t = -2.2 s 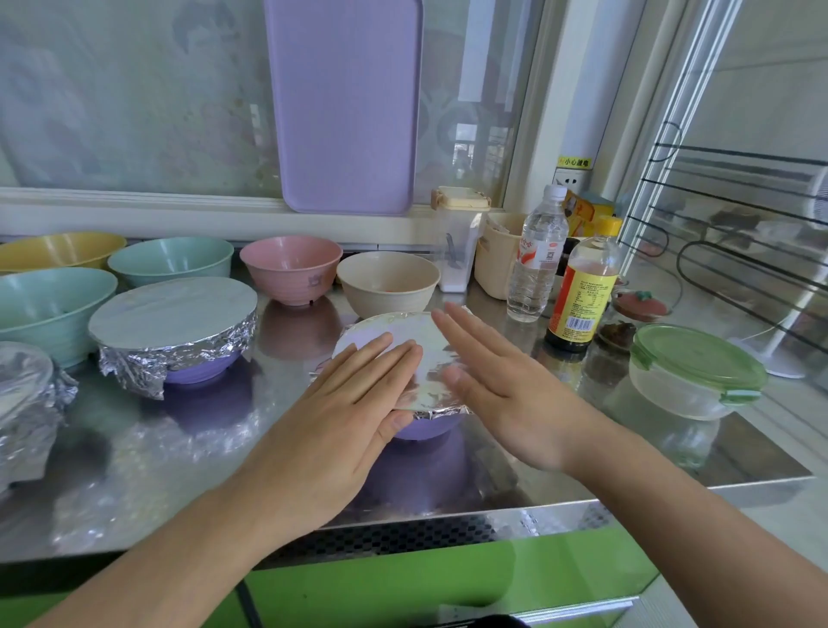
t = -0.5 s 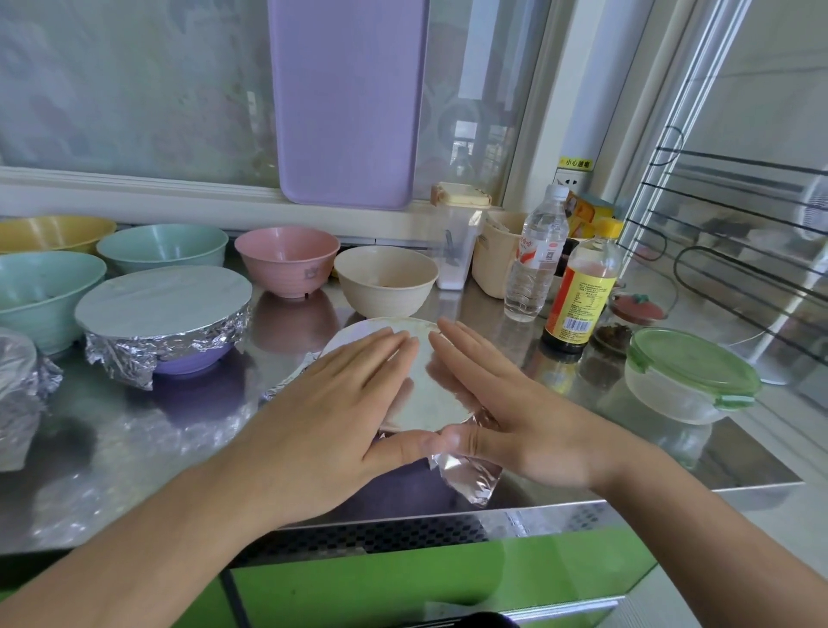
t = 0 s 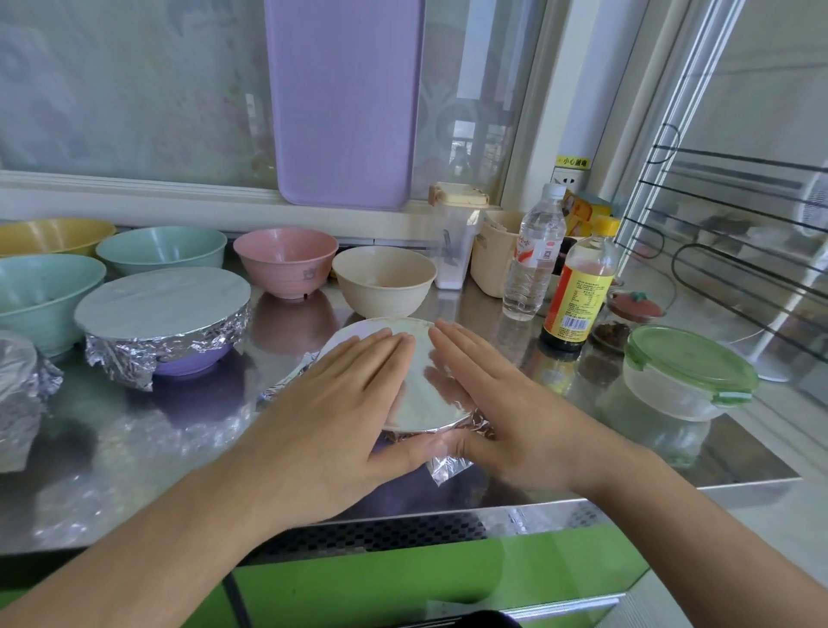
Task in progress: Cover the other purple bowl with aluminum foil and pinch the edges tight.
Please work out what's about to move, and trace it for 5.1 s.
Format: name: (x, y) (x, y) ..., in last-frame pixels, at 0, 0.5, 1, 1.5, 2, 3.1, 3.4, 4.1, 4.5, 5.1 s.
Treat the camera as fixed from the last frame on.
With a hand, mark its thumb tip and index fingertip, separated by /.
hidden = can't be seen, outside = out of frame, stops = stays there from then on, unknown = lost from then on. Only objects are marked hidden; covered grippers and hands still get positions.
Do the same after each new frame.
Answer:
aluminum foil sheet: (409, 378) (407, 377) (401, 374) (398, 370) (399, 369) (391, 367) stops
purple bowl: (409, 410) (408, 410) (404, 407) (401, 402) (403, 402) (393, 395) stops
left hand: (448, 441)/(411, 335) (437, 446)/(404, 347) (428, 425)/(410, 345) (422, 437)/(399, 346) (414, 434)/(400, 344) (402, 418)/(414, 359) (416, 418)/(416, 356) (422, 420)/(390, 318) (432, 422)/(370, 314) (424, 420)/(405, 320)
right hand: (431, 435)/(441, 323) (441, 444)/(435, 327) (432, 408)/(431, 333) (445, 412)/(435, 342) (444, 420)/(435, 340) (441, 380)/(468, 320) (431, 381)/(463, 319) (420, 391)/(448, 322) (405, 355)/(423, 362) (433, 365)/(455, 310)

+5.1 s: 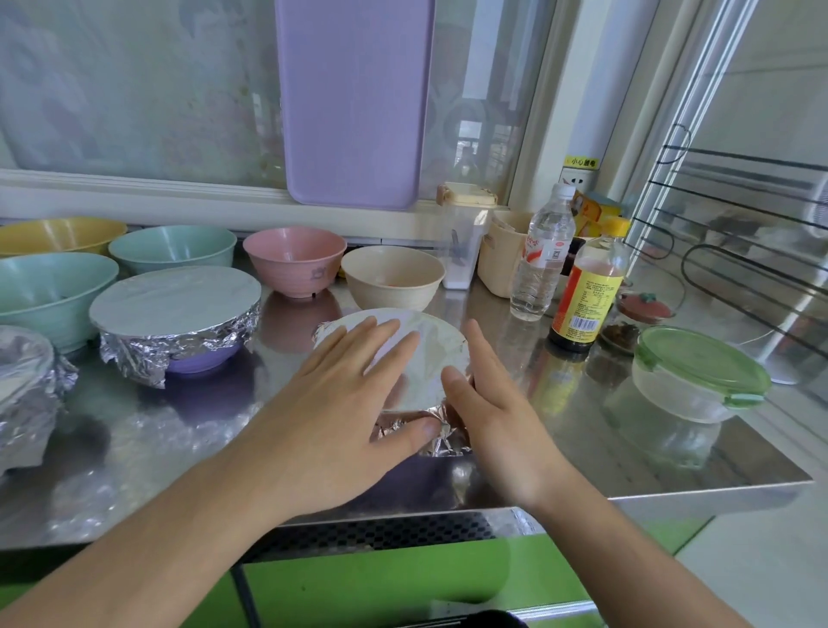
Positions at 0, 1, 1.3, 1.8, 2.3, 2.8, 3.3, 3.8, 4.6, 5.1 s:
left hand: (437, 420)/(416, 320) (481, 377)/(426, 305) (480, 377)/(427, 305) (476, 404)/(424, 306) (453, 418)/(411, 304) (422, 424)/(423, 343) (431, 420)/(472, 370) (429, 422)/(468, 370) (418, 430)/(460, 371) (388, 414)/(383, 331)
right hand: (444, 365)/(466, 310) (464, 405)/(484, 342) (441, 416)/(454, 375) (468, 417)/(459, 364) (443, 388)/(421, 356) (468, 398)/(463, 351) (460, 414)/(448, 403) (462, 427)/(457, 431) (425, 424)/(454, 327) (422, 419)/(451, 329)

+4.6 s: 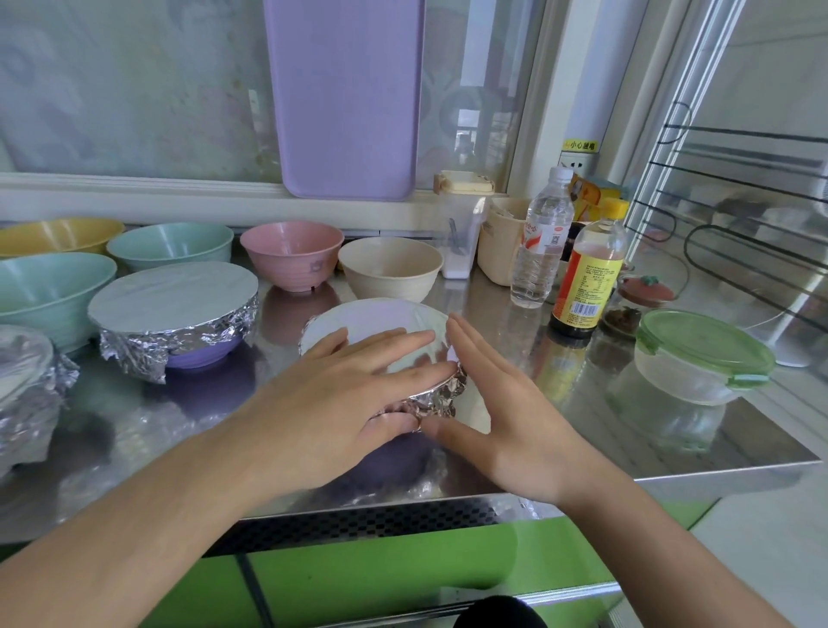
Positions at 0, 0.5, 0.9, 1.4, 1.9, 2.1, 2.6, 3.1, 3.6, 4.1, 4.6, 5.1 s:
aluminum foil sheet: (383, 347) (388, 351) (367, 351) (373, 362) (374, 364) (374, 364) (376, 363) (375, 362) (379, 361) (377, 361) stops
left hand: (415, 418)/(457, 358) (385, 402)/(377, 320) (357, 411)/(295, 333) (360, 412)/(331, 418) (352, 410)/(331, 434) (352, 408)/(331, 433) (352, 404)/(323, 433) (347, 390)/(293, 406) (315, 369)/(321, 382) (318, 387)/(317, 391) (310, 375)/(296, 385) (334, 363)/(323, 398)
right hand: (423, 412)/(450, 314) (419, 406)/(447, 317) (387, 371)/(376, 313) (304, 338)/(318, 290) (305, 343)/(317, 296) (302, 341)/(317, 296) (302, 343)/(318, 299) (305, 343)/(319, 296) (305, 343)/(319, 297) (305, 342)/(319, 295) (304, 342)/(319, 297) (312, 329)/(317, 293)

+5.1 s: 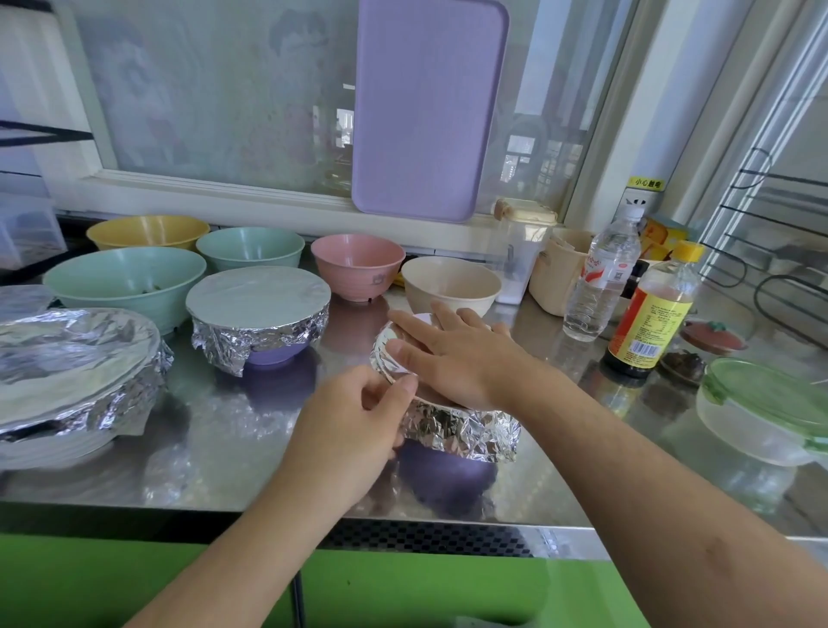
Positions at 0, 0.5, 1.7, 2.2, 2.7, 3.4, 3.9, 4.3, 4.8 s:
aluminum foil sheet: (442, 381) (449, 374) (464, 370) (477, 372) (471, 371) stops
purple bowl: (442, 407) (451, 403) (463, 401) (477, 405) (471, 403) stops
left hand: (409, 377)/(395, 408) (480, 368)/(407, 308) (495, 442)/(427, 300) (478, 422)/(479, 418) (458, 405)/(462, 405) (438, 427)/(409, 405) (413, 422)/(409, 431) (445, 385)/(415, 338) (470, 437)/(423, 366)
right hand: (392, 342)/(389, 307) (452, 361)/(469, 362) (477, 451)/(497, 312) (513, 419)/(509, 414) (524, 397)/(518, 404) (491, 438)/(511, 436) (494, 437)/(507, 445) (525, 404)/(547, 384) (493, 406)/(496, 349)

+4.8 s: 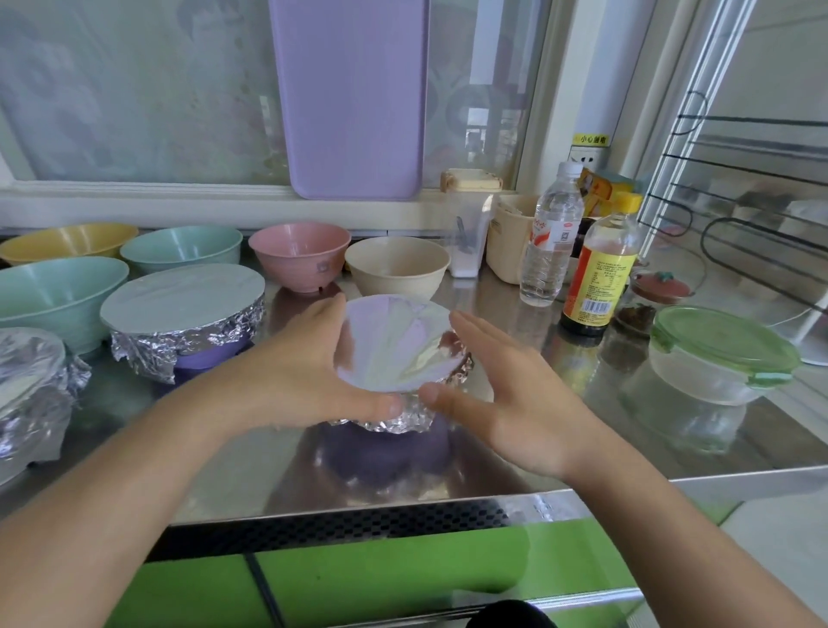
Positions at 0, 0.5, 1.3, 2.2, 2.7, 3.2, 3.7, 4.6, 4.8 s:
aluminum foil sheet: (396, 350) (389, 353) (394, 358) (375, 353) (370, 350) stops
purple bowl: (396, 382) (390, 387) (395, 390) (379, 388) stops
left hand: (402, 417)/(355, 349) (436, 415)/(372, 282) (423, 407)/(407, 327) (344, 387)/(347, 390) (369, 420)/(318, 406) (355, 414)/(361, 417) (358, 416)/(356, 422) (377, 429)/(358, 442) (369, 414)/(361, 432)
right hand: (424, 382)/(428, 323) (449, 387)/(445, 349) (458, 375)/(452, 377) (443, 364)/(433, 379) (407, 367)/(403, 381) (407, 365)/(400, 381) (416, 365)/(405, 381) (421, 373)/(405, 384) (425, 373)/(407, 383)

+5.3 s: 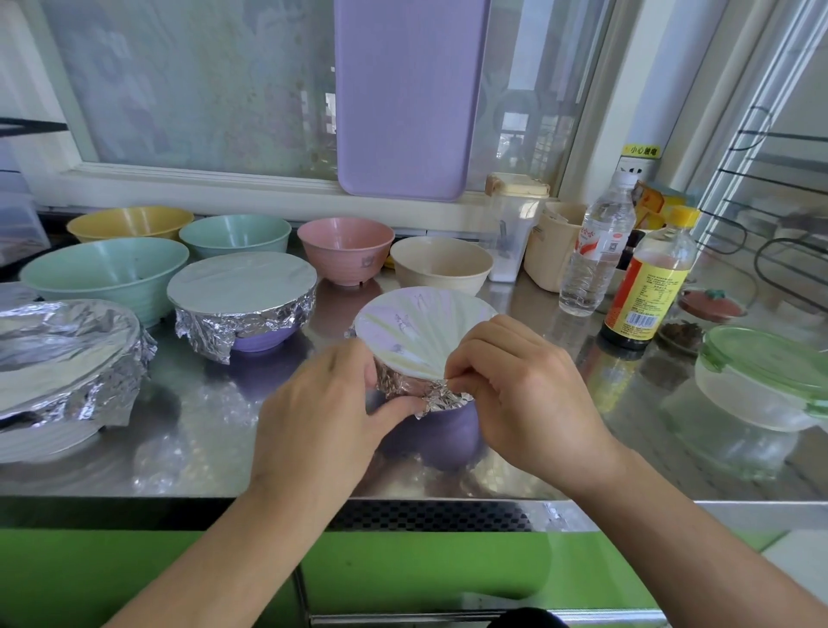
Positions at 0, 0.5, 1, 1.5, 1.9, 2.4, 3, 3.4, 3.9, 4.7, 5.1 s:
aluminum foil sheet: (426, 341) (431, 340) (446, 336) (453, 335) (452, 338) (448, 335) (454, 342) (453, 337) (480, 342) (477, 350) (473, 351)
purple bowl: (428, 378) (433, 375) (447, 370) (453, 369) (452, 373) (448, 371) (453, 375) (451, 374) (477, 383) (484, 392) (482, 395)
left hand: (426, 407)/(362, 389) (423, 392)/(378, 322) (390, 362)/(402, 318) (436, 377)/(414, 302) (451, 399)/(402, 299) (455, 398)/(397, 308) (448, 392)/(404, 349) (444, 378)/(407, 344) (456, 401)/(430, 349) (464, 401)/(441, 339) (446, 398)/(427, 386)
right hand: (481, 371)/(462, 380) (481, 365)/(471, 379) (515, 356)/(509, 359) (461, 386)/(492, 316) (460, 402)/(494, 330) (449, 402)/(489, 325) (466, 401)/(504, 339) (450, 391)/(487, 315) (490, 411)/(518, 285) (469, 390)/(491, 320) (468, 404)/(470, 285)

